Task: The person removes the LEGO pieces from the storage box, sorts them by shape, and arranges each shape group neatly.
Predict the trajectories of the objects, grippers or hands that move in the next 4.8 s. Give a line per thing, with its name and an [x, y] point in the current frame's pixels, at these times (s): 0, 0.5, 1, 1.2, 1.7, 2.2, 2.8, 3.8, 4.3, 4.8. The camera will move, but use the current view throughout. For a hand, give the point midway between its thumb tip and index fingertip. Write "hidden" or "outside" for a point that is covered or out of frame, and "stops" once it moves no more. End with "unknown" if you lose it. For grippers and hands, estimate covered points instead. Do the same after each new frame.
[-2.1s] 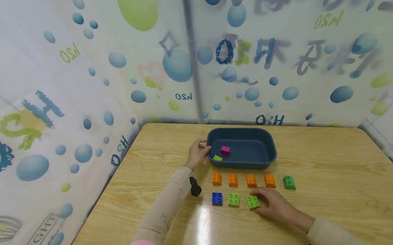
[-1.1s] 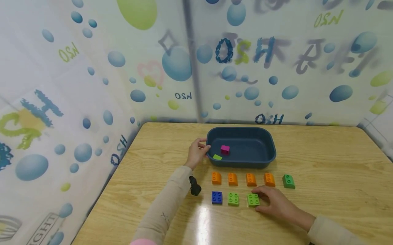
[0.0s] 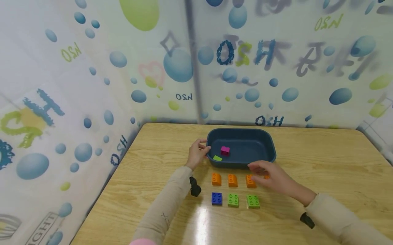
magenta square brick: [225, 151] [225, 151] [225, 151] [225, 151] [225, 151] [224, 150] [224, 152] [226, 148] [232, 149] [242, 153]
right hand: [246, 173] [231, 154] [225, 143] [225, 142] [223, 146] [221, 148] [220, 152] [223, 149] [228, 150] [238, 154]

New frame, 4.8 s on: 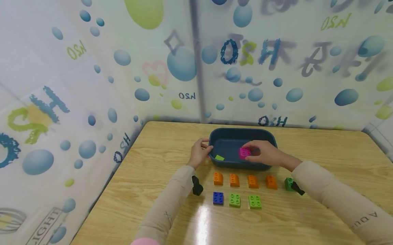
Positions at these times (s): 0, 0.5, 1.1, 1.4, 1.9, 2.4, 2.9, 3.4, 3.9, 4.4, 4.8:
magenta square brick: [245, 153] [259, 164] [274, 184] [275, 197] [274, 202] stops
right hand: [241, 154] [255, 165] [270, 186] [270, 197] [269, 203] [269, 204] [269, 205] [270, 204] [267, 184] [252, 162] [234, 155]

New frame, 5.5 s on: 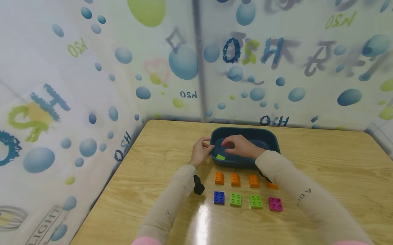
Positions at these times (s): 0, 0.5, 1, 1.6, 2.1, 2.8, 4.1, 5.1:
lime green square brick: [220, 157] [220, 157] [221, 156] [222, 155] [223, 154] [225, 152] [247, 159] [287, 183]
right hand: [221, 149] [216, 156] [217, 157] [219, 154] [219, 155] [221, 153] [243, 160] [283, 184]

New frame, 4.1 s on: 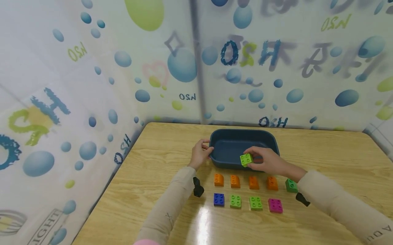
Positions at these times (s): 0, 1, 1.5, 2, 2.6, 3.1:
lime green square brick: [246, 160] [286, 184] [293, 198] [294, 205] stops
right hand: [242, 161] [282, 185] [290, 200] [290, 206] stops

